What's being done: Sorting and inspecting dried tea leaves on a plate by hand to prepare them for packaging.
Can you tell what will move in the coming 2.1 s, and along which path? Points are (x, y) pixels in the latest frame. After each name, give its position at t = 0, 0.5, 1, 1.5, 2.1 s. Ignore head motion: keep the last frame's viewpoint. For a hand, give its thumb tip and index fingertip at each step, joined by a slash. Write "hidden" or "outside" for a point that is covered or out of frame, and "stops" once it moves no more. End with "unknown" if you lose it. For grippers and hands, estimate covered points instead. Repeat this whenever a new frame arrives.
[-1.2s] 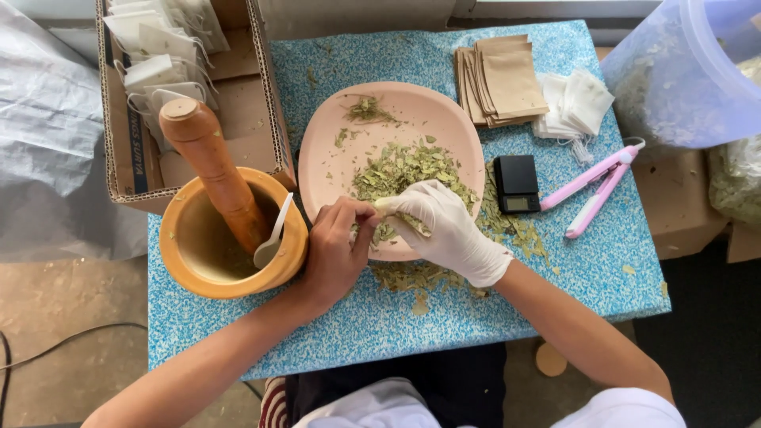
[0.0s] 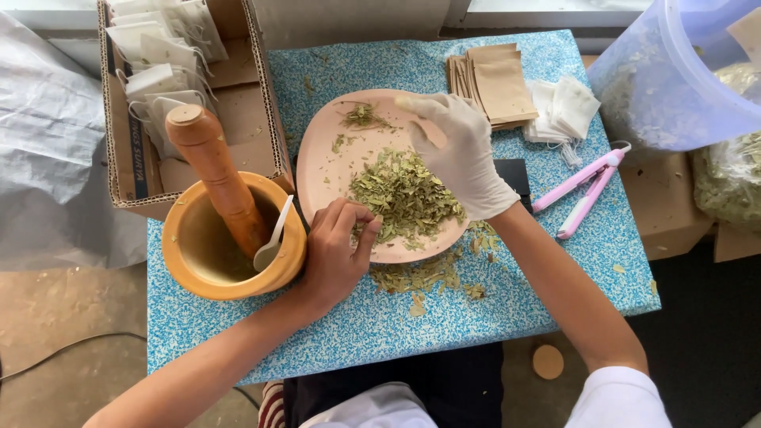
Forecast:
pile of dried green tea leaves: (403, 194) (397, 196) (400, 198) (405, 197) (425, 193)
left hand: (379, 220)/(371, 226) (389, 224)/(382, 206) (393, 231)/(388, 200) (400, 194)/(390, 157) (409, 197)/(390, 164)
right hand: (416, 121)/(401, 104) (402, 220)/(391, 177) (401, 184)/(400, 176) (406, 180)/(396, 146) (456, 144)/(452, 119)

